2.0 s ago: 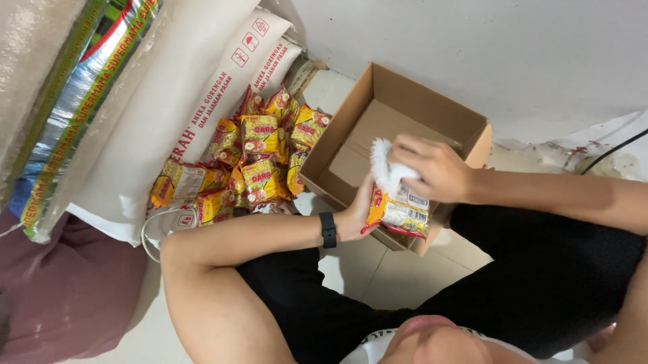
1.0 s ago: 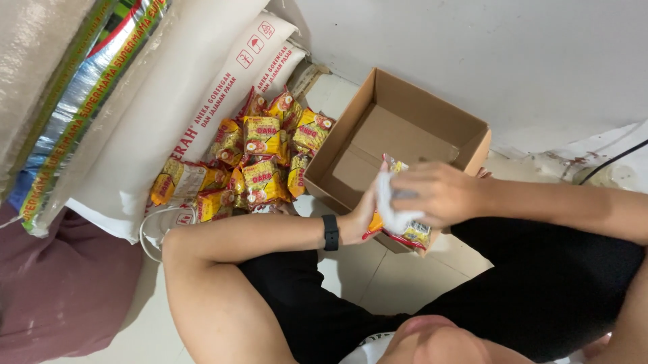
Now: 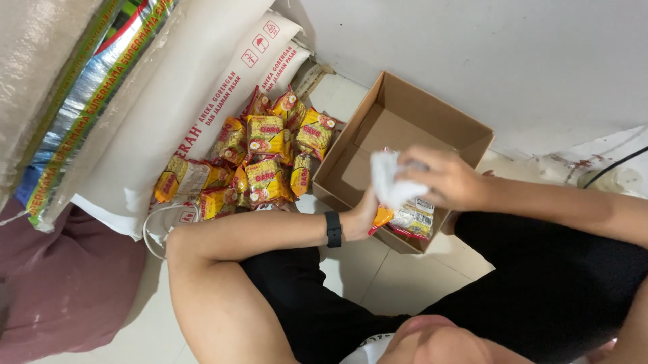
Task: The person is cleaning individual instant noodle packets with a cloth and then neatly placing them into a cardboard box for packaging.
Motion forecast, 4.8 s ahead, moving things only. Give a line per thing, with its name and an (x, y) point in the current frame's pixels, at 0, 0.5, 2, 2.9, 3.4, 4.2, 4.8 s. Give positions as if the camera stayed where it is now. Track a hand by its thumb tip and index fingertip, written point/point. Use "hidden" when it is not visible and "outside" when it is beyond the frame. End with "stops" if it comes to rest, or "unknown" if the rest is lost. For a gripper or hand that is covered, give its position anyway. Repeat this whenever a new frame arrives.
yellow instant noodle packet: (405, 205) (405, 200) (386, 167) (385, 186) (384, 180) (388, 169) (384, 175)
fluffy white cloth: (392, 180) (412, 163) (409, 177) (417, 172) (412, 179) (416, 190) (412, 176)
left hand: (392, 174)/(410, 184) (394, 159)/(416, 173) (396, 216)/(381, 134) (397, 227)/(390, 153) (395, 222)/(388, 151) (392, 218)/(387, 142) (385, 215)/(382, 138)
right hand: (406, 190)/(398, 177) (413, 157)/(406, 156) (414, 186)/(402, 180) (428, 192)/(415, 178) (415, 194)/(410, 179) (414, 223)/(412, 218) (447, 207)/(422, 183)

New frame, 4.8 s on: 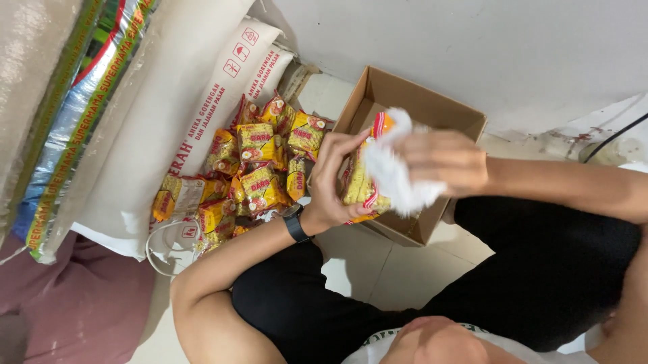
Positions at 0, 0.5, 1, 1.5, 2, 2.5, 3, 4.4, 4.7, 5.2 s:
fluffy white cloth: (397, 170) (394, 154) (421, 140) (414, 139) (399, 140) (394, 161) (396, 170) (411, 164) (413, 142) (406, 153)
left hand: (371, 213)/(362, 133) (368, 197)/(359, 131) (373, 192)/(362, 130) (389, 197)/(377, 133) (366, 171)/(361, 125) (364, 176)/(358, 130) (360, 160)/(361, 126) (371, 151)/(375, 126) (362, 152)/(372, 120) (363, 154)/(371, 126)
right hand: (434, 199)/(408, 176) (413, 173)/(400, 155) (435, 137)/(428, 119) (402, 131)/(404, 121) (393, 134)/(388, 126) (392, 174)/(378, 150) (404, 153)/(376, 145) (414, 146)/(382, 143) (425, 126)/(388, 120) (414, 132)/(384, 131)

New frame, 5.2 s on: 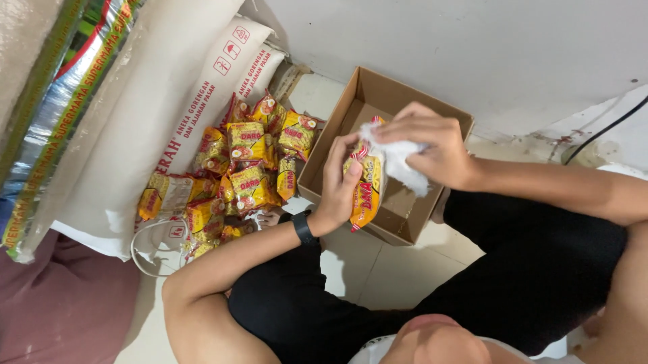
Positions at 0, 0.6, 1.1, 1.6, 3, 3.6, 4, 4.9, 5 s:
yellow instant noodle packet: (368, 179) (368, 179) (370, 183) (367, 183) (362, 182) (358, 176) (360, 166) (358, 170) (367, 180)
fluffy white cloth: (398, 160) (396, 173) (394, 174) (388, 168) (389, 170) (388, 150) (365, 181) (371, 183) (370, 159)
left hand: (356, 161)/(364, 133) (359, 164)/(369, 129) (361, 169)/(374, 133) (359, 164)/(372, 139) (350, 155)/(360, 142) (336, 148)/(353, 136) (323, 147)/(341, 133) (325, 126)/(363, 123) (341, 135)/(370, 135)
right hand: (406, 140)/(377, 138) (399, 167)/(379, 161) (393, 158)/(373, 168) (396, 154)/(372, 165) (382, 149)/(369, 152) (387, 132)/(375, 126) (374, 194)/(358, 175) (367, 187)/(361, 182) (379, 168)/(362, 153)

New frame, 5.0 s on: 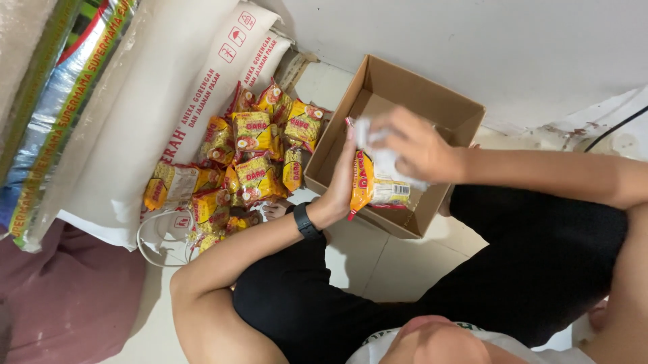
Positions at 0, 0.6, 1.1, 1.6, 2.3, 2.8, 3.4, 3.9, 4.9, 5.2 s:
yellow instant noodle packet: (379, 172) (383, 169) (373, 162) (373, 166) (375, 176) (381, 177) (382, 171) (382, 182) (379, 161) (373, 132)
fluffy white cloth: (383, 150) (381, 144) (389, 175) (398, 181) (394, 169) (398, 165) (395, 183) (399, 172) (391, 192) (385, 172)
left hand: (354, 124)/(381, 125) (350, 122)/(387, 126) (354, 133)/(361, 130) (363, 131)/(377, 145) (365, 135)/(378, 139) (374, 138)/(384, 156) (383, 129)/(382, 135) (379, 138)/(394, 146) (365, 123)/(368, 130) (356, 92)/(374, 108)
right hand: (392, 159)/(373, 143) (406, 138)/(367, 146) (378, 191)/(369, 196) (382, 199)/(375, 210) (393, 171)/(384, 161) (394, 154)/(387, 156) (399, 184)/(385, 192) (397, 168)/(387, 171) (389, 197)/(376, 195) (382, 178)/(367, 176)

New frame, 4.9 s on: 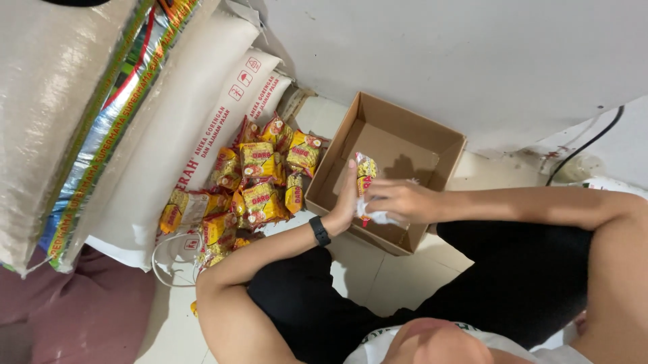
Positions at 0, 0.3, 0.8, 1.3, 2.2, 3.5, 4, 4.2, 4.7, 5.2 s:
yellow instant noodle packet: (367, 184) (360, 160) (342, 143) (375, 168) (378, 163) (316, 148) (325, 145) (322, 140) (330, 138) (333, 136)
fluffy white cloth: (378, 210) (371, 194) (365, 178) (396, 218) (411, 198) (340, 152) (371, 137) (362, 149) (381, 140) (392, 127)
left hand: (353, 153)/(357, 158) (344, 130)/(361, 139) (308, 115)/(333, 130) (369, 166)/(370, 180) (388, 165)/(396, 182) (295, 130)/(340, 132) (312, 131)/(355, 142) (327, 134)/(358, 144) (335, 135)/(348, 141) (349, 136)/(345, 135)
right hand: (376, 214)/(366, 213) (369, 199)/(356, 197) (358, 179)/(346, 164) (391, 195)/(403, 201) (405, 189)/(396, 183) (348, 198)/(344, 149) (377, 137)/(373, 124) (366, 177)/(357, 162) (375, 159)/(383, 155) (398, 135)/(396, 128)

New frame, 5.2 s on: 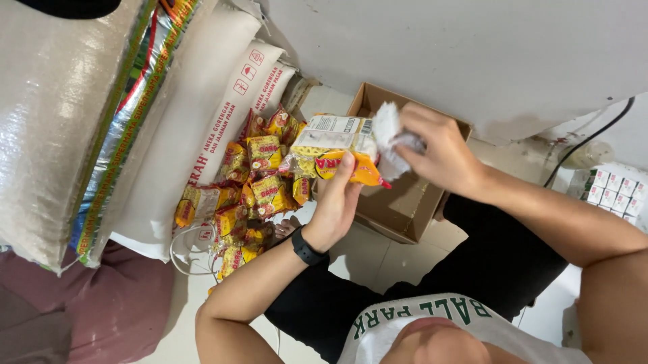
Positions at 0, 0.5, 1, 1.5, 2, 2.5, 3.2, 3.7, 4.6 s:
yellow instant noodle packet: (334, 149) (336, 148) (330, 147) (329, 150) (336, 156) (341, 174) (346, 178) (336, 187) (340, 183)
fluffy white cloth: (391, 140) (395, 132) (389, 141) (380, 176) (389, 171) (404, 179) (410, 175) (399, 228) (409, 181)
left hand: (348, 151)/(346, 145) (361, 145)/(347, 129) (352, 148)/(341, 135) (353, 157)/(335, 138) (359, 162)/(343, 139) (377, 192)/(349, 163) (390, 210)/(357, 175) (382, 222)/(348, 182) (386, 204)/(350, 172)
right hand: (396, 146)/(394, 142) (399, 143)/(403, 139) (394, 154)/(395, 149) (386, 184)/(386, 182) (381, 179)/(380, 166) (398, 193)/(391, 175) (399, 195)/(397, 166) (402, 244)/(400, 236) (406, 193)/(404, 171)

